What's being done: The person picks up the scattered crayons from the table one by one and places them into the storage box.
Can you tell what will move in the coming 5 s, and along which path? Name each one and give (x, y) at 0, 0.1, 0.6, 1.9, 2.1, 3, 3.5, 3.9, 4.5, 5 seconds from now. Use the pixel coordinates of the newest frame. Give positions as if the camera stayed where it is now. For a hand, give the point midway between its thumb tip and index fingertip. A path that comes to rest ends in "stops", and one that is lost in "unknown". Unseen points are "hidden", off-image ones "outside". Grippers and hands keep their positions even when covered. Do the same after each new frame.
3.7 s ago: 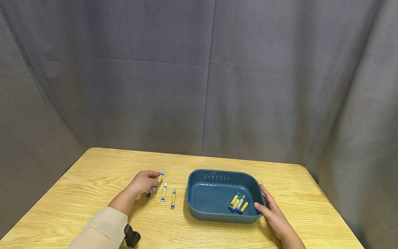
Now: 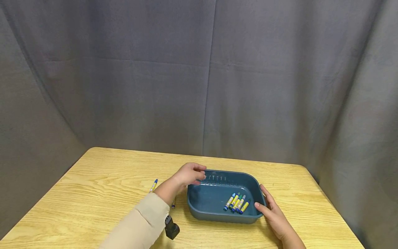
dark blue crayon: (153, 187) (153, 187) (153, 187) (153, 187) (154, 186) (189, 176) (210, 179) (222, 189) (226, 199) (226, 200)
left hand: (206, 170) (201, 169) (172, 168) (157, 181) (159, 179) (193, 171) (212, 174) (223, 185) (227, 193) (227, 194)

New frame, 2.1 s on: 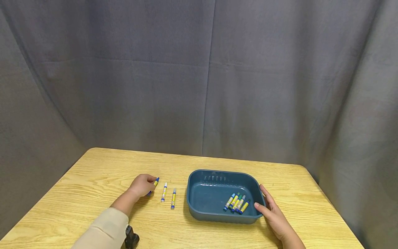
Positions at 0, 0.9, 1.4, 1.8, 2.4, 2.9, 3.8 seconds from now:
dark blue crayon: (154, 186) (188, 176) (210, 179) (222, 189) (225, 199) stops
left hand: (158, 180) (192, 171) (212, 174) (223, 185) (227, 194) (227, 194) (204, 170)

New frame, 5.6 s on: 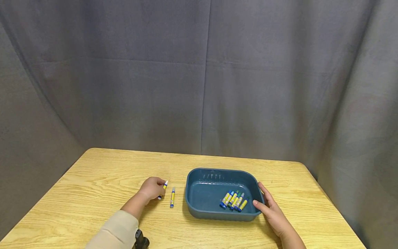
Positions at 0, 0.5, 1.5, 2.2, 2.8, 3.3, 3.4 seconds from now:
white crayon: (163, 190) (177, 176) (215, 184) (221, 194) stops
left hand: (167, 184) (181, 172) (217, 179) (222, 190) (223, 191) (219, 183) (218, 181)

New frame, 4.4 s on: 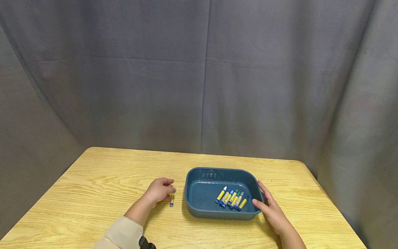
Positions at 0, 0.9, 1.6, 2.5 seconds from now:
gray crayon: (172, 197) (172, 194) (192, 175) (217, 189)

